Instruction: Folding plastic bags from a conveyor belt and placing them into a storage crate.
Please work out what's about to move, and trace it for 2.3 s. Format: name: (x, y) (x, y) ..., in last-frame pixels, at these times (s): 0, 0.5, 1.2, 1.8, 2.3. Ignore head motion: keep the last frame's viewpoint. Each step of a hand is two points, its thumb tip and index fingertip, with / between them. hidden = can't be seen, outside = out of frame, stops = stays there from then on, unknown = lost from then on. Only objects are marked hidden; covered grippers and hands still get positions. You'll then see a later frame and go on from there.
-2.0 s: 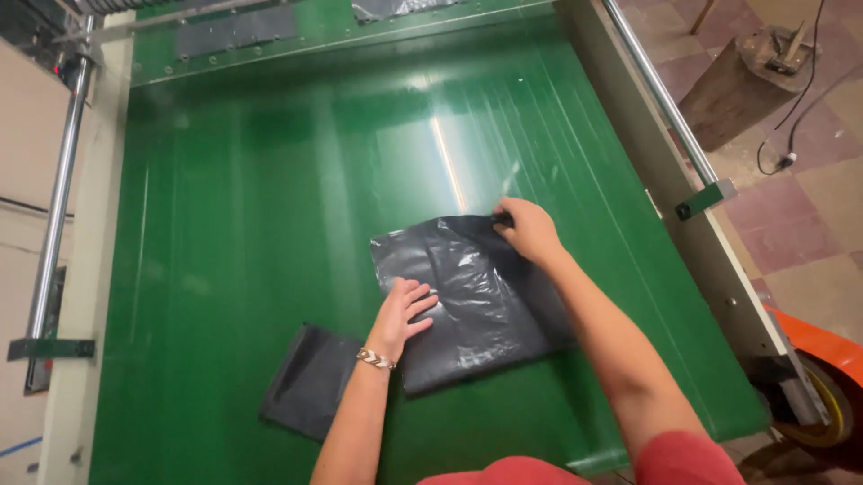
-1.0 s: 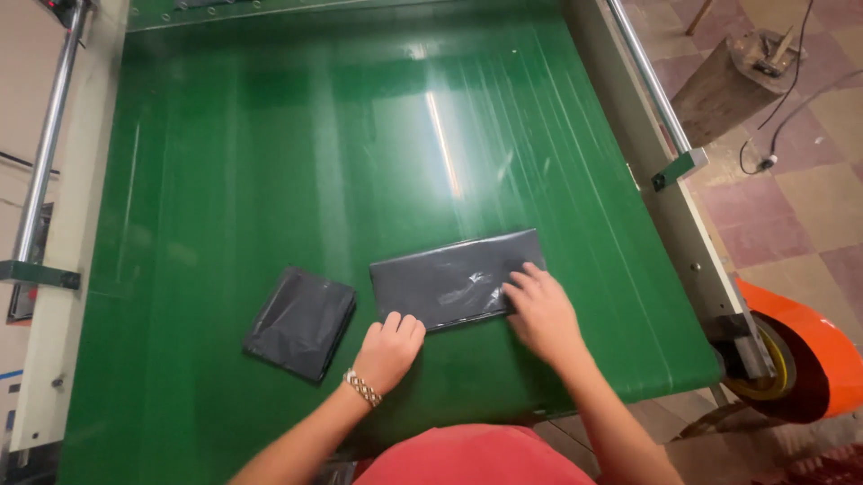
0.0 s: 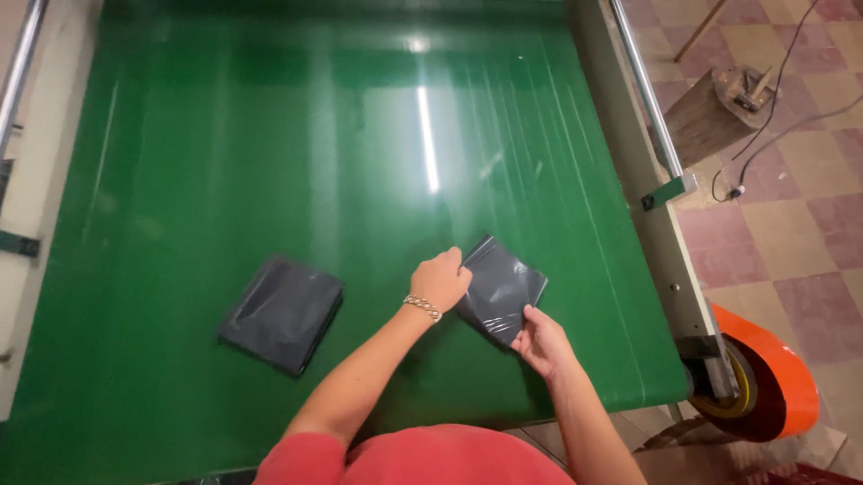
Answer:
black plastic bag: (499, 290) (493, 309) (299, 311) (294, 388) outside
black plastic bag: (282, 314) (282, 314) (284, 329) (283, 396) outside
left hand: (464, 269)/(455, 270) (464, 320)/(448, 311) (284, 296)/(259, 282) (279, 384)/(294, 359) outside
right hand: (524, 307)/(514, 306) (495, 322)/(520, 298) (314, 323)/(344, 285) (302, 400)/(299, 342) outside

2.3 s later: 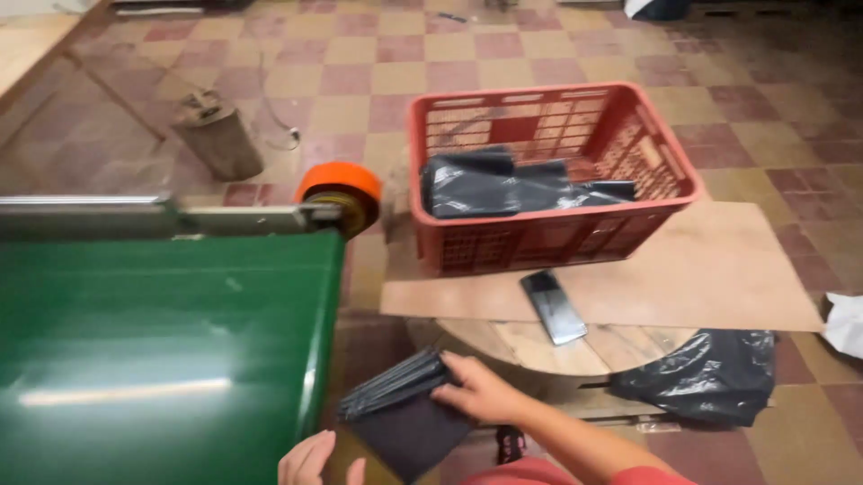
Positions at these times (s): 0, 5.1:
left hand: (358, 449)/(329, 437) outside
right hand: (431, 391)/(427, 374) outside

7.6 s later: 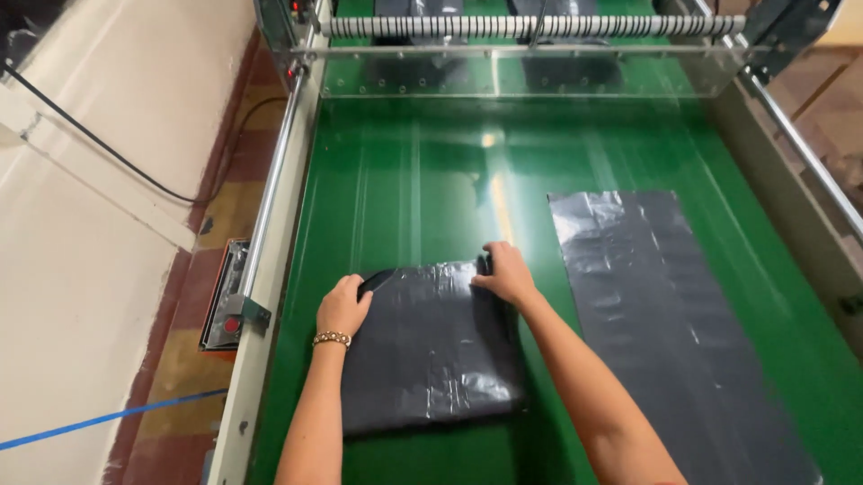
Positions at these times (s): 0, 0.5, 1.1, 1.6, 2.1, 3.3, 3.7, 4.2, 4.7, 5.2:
black plastic bag: (431, 348) (435, 353) (427, 402) (445, 423) (466, 404) (447, 403) stops
black plastic bag: (663, 330) (663, 330) (663, 330) (663, 330) (663, 330) (651, 328) (648, 419) (595, 423) (594, 423) (589, 419)
left hand: (369, 293)/(362, 284) (349, 309)/(390, 317) (355, 392)/(329, 364) outside/(396, 484) (432, 390)/(414, 391) (655, 478)/(658, 475) outside (550, 357)/(538, 342) (549, 376)/(533, 366) (531, 357)/(519, 350)
right hand: (473, 279)/(485, 247) (473, 296)/(475, 290) (491, 422)/(483, 419) outside/(415, 460) (480, 414)/(474, 402) (814, 433)/(835, 402) outside (671, 328)/(671, 330) (644, 341)/(648, 332) (618, 333)/(622, 311)

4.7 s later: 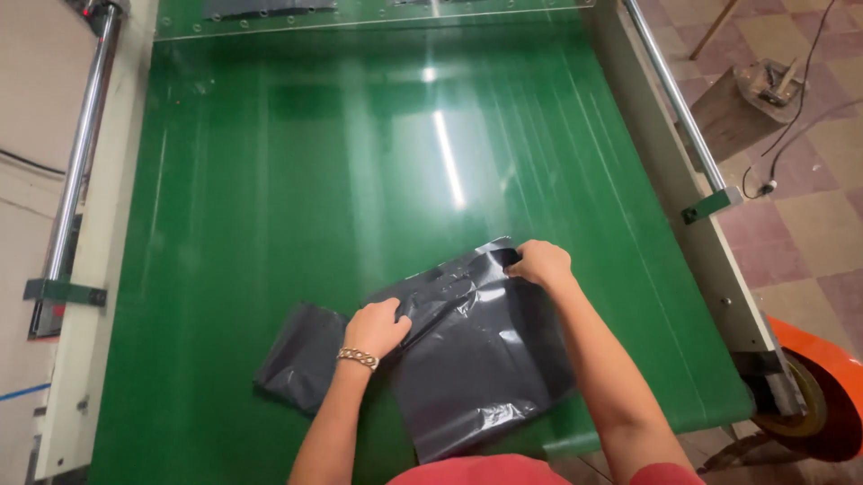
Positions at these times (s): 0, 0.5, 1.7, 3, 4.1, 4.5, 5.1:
black plastic bag: (301, 356) (301, 356) (301, 356) (301, 356) (325, 359) (349, 411) outside
black plastic bag: (472, 353) (472, 352) (483, 382) (533, 358) (344, 343) (357, 395) outside
left hand: (406, 318)/(398, 310) (396, 301)/(384, 296) (414, 409)/(383, 374) (508, 343)/(488, 334) (315, 338)/(288, 326) (329, 400)/(335, 381) outside
right hand: (508, 273)/(516, 263) (486, 267)/(492, 245) (568, 399)/(560, 393) (553, 380)/(548, 382) (351, 359)/(378, 313) (348, 434)/(379, 350) outside

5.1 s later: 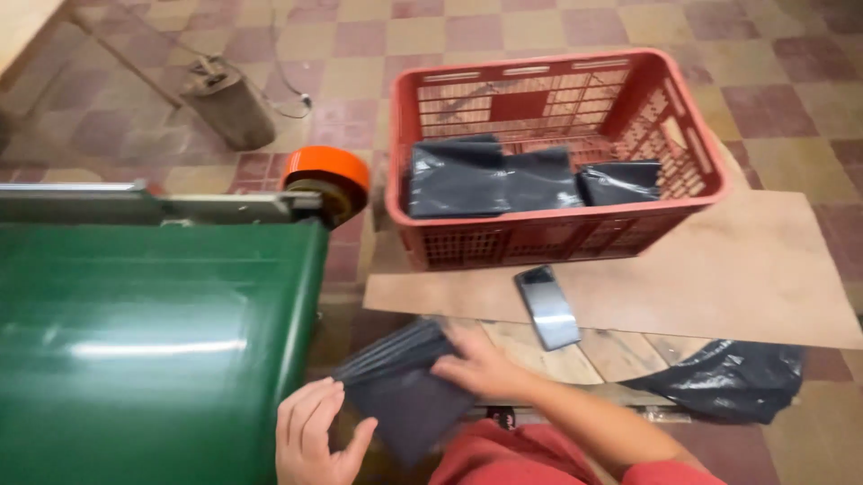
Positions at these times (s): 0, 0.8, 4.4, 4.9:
black plastic bag: (405, 391) (537, 177) hidden hidden
black plastic bag: (405, 391) (535, 176) hidden hidden
left hand: (373, 416)/(341, 394) (525, 199)/(549, 159) unknown
right hand: (435, 363)/(421, 335) (541, 175)/(541, 177) unknown

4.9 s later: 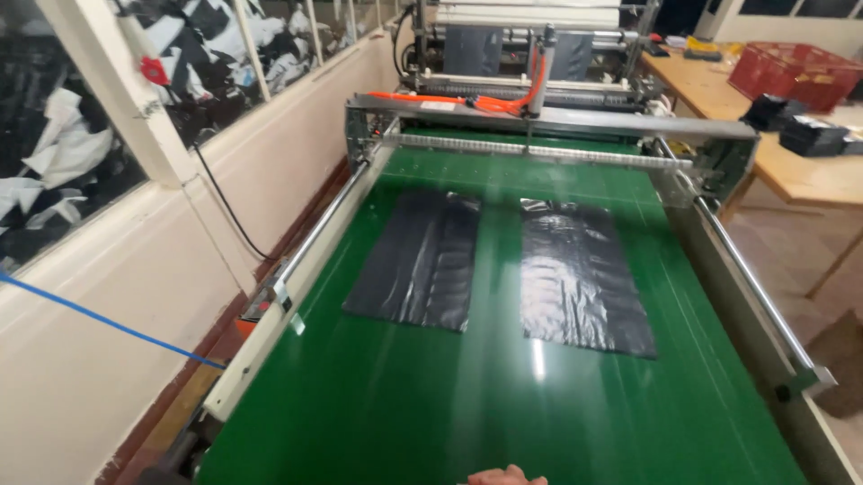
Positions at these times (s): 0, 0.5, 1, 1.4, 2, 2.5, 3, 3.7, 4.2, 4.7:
black plastic bag: (580, 273) (580, 273) (582, 356) (588, 359) (568, 393) (559, 408) (558, 399) (558, 409) (557, 418) (565, 424)

